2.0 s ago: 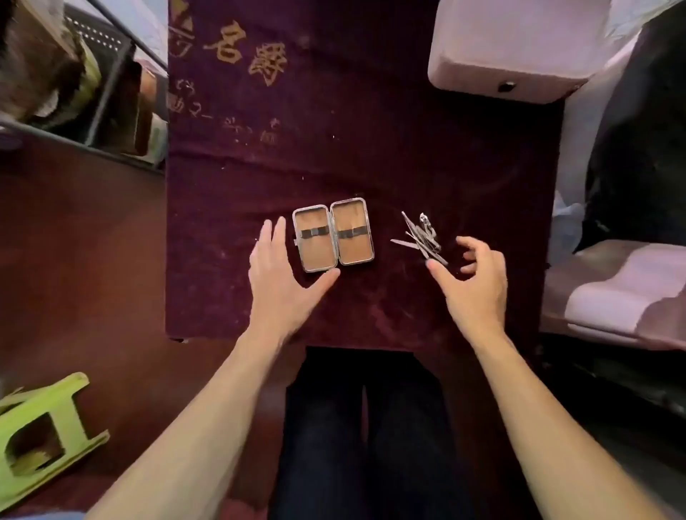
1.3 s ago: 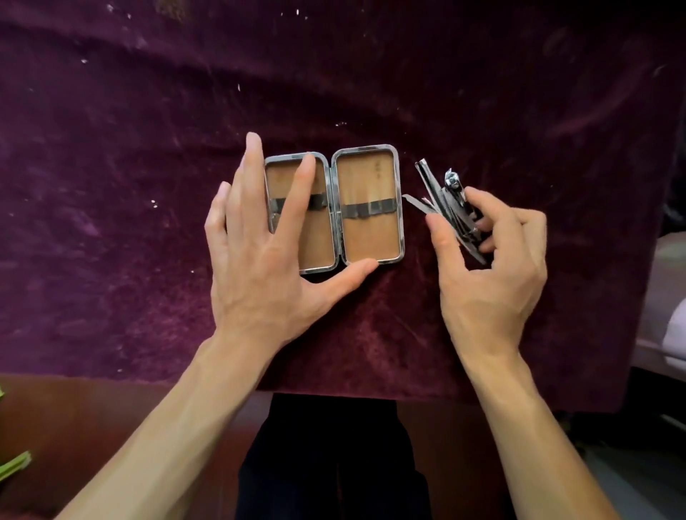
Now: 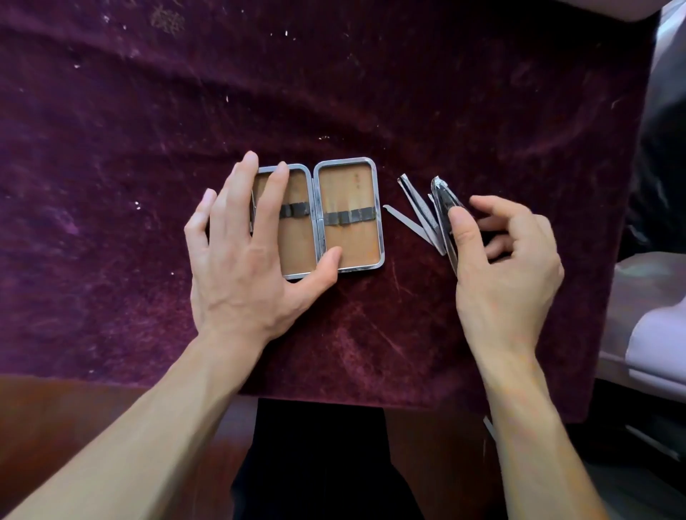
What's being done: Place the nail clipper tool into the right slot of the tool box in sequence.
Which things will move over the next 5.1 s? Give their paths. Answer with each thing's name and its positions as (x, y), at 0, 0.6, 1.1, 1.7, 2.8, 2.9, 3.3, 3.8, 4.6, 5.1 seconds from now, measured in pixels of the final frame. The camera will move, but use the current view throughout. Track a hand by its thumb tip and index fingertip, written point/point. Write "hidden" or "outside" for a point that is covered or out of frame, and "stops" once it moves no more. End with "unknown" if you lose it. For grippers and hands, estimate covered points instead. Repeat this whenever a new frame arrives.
thin metal ear pick: hidden hidden (423, 204) (422, 205) (383, 276) (383, 271) (376, 246) (368, 229) (367, 215) (367, 211)
right hand: (465, 213)/(474, 203) (441, 255)/(453, 237) (439, 245)/(446, 226) (428, 243)/(429, 224) (401, 314)/(404, 296) (401, 309)/(403, 294) (388, 278)/(409, 275) (376, 263)/(394, 268) (374, 252)/(388, 263) (375, 252)/(388, 264)

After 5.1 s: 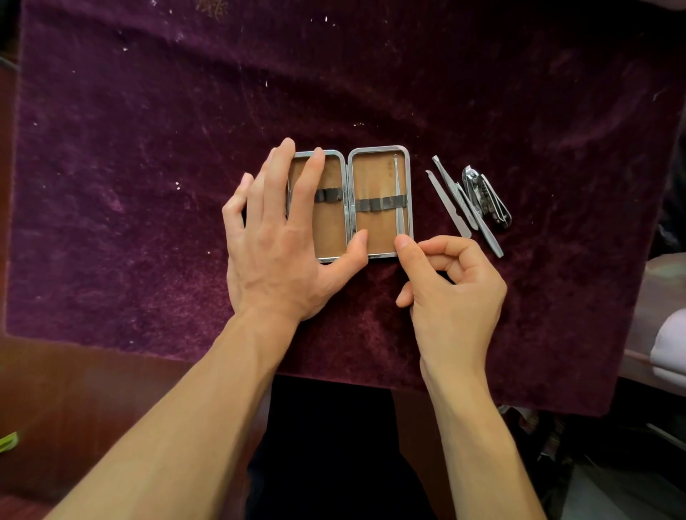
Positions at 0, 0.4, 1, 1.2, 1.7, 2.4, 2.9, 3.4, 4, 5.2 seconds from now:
metal pick with loop tip: (482, 224) (482, 224) (477, 222) (482, 223) (489, 212) (406, 239) (397, 242) (393, 224) (388, 214) (386, 201)
right hand: (405, 239)/(417, 251) (435, 244)/(448, 253) (494, 244)/(492, 237) (499, 242)/(492, 237) (492, 235)/(482, 242) (424, 269)/(411, 307) (408, 273)/(400, 312) (404, 243)/(402, 293) (401, 242)/(401, 290) (394, 227)/(399, 277)

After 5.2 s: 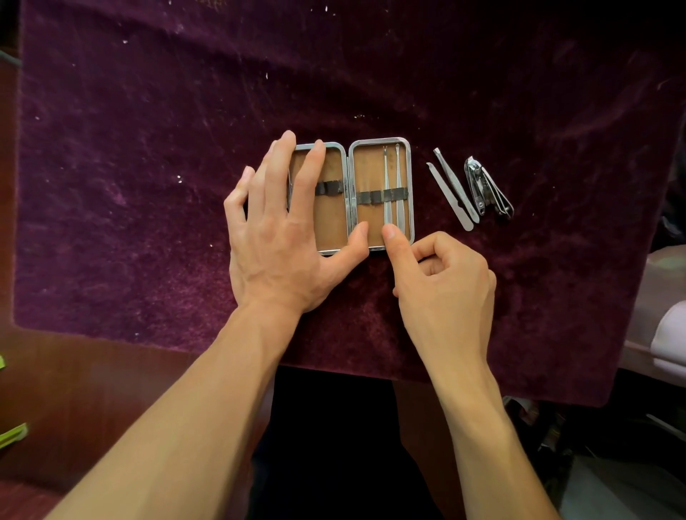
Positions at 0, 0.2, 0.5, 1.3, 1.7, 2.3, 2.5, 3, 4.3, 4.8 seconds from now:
flat metal nail file: (450, 196) (450, 196) (450, 196) (448, 191) (450, 192) (438, 198) (388, 228) (382, 229) (377, 193) (376, 193)
left hand: (360, 222)/(310, 146) (360, 222)/(310, 146) (360, 222)/(310, 146) (360, 224)/(298, 138) stops
right hand: (395, 219)/(401, 269) (396, 220)/(403, 271) (395, 221)/(401, 271) (465, 219)/(471, 208) (466, 216)/(472, 206) (447, 223)/(440, 245) (395, 250)/(387, 274) (390, 249)/(391, 266) (384, 220)/(411, 243) (466, 218)/(470, 223)

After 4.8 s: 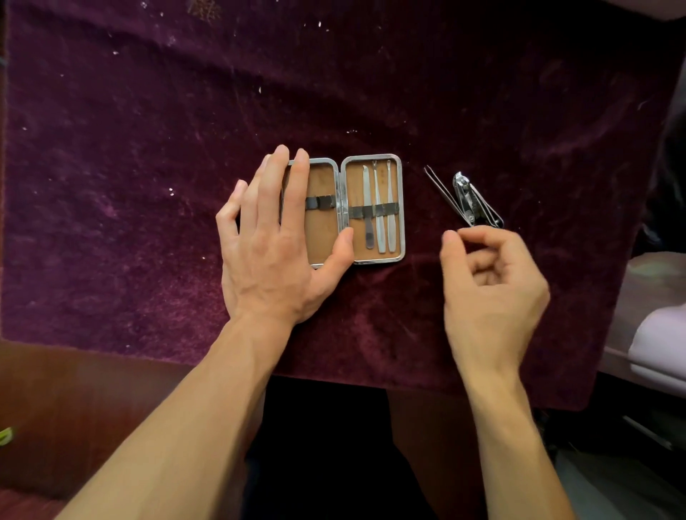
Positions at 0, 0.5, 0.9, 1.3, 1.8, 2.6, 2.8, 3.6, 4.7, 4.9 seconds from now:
metal tweezers: (448, 196) (443, 198) (443, 198) (438, 201) (426, 216) (360, 238) (357, 221) (356, 207) stops
right hand: (454, 233)/(457, 238) (458, 229)/(461, 218) (458, 223)/(458, 215) (457, 226)/(455, 220) (436, 246)/(432, 256) (371, 257)/(390, 273) (363, 240)/(397, 262) (368, 242)/(366, 189) (361, 237)/(356, 182) (428, 218)/(444, 175)

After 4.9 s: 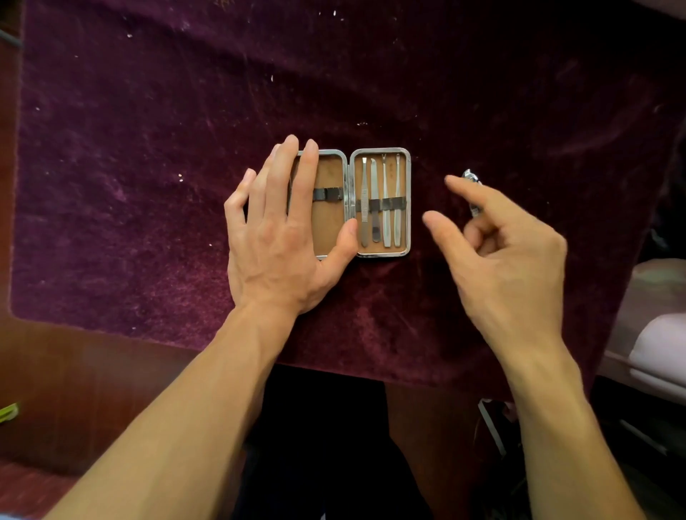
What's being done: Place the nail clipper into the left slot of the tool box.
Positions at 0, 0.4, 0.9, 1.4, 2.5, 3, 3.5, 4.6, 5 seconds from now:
silver nail clipper: (493, 208) (492, 211) (465, 237) (361, 255) (310, 245) (314, 235) (301, 227) (299, 148) (299, 168)
left hand: (348, 217)/(301, 145) (348, 218)/(300, 145) (347, 218)/(302, 145) (302, 208)/(307, 177) (297, 270)/(308, 263) (299, 264)/(307, 259) (292, 257)/(301, 248) (319, 254)/(267, 151) (317, 250)/(270, 150)
right hand: (435, 215)/(454, 172) (481, 221)/(496, 208) (462, 249)/(470, 247) (363, 236)/(357, 240) (314, 250)/(312, 268) (369, 170)/(353, 190) (314, 185)/(315, 195) (297, 108)/(298, 108) (296, 122)/(297, 117)

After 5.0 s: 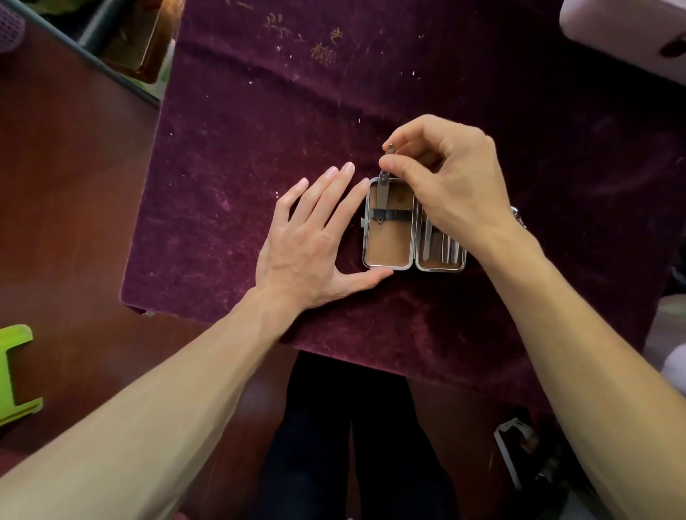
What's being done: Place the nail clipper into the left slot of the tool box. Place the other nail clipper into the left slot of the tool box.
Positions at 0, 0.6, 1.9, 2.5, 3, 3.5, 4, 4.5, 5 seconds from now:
silver nail clipper: (383, 192) (380, 211) stops
silver nail clipper: (518, 218) (518, 218) (518, 218) (518, 218) (518, 218) (514, 223) (502, 229) (448, 252) (406, 250)
left hand: (387, 261)/(355, 176) (386, 264)/(360, 178) (384, 258)/(359, 178) (380, 256)/(358, 178) (385, 257)/(359, 177) (388, 257)/(360, 179) (491, 246)/(493, 220) (440, 262)/(456, 261) (401, 263)/(414, 264)
right hand: (387, 156)/(387, 152) (381, 175)/(387, 172) (391, 236)/(390, 229) (383, 224)/(383, 219) (384, 228)/(386, 221) (518, 238)/(527, 222) (504, 244)/(507, 241) (456, 278)/(469, 253) (432, 260)/(430, 241)

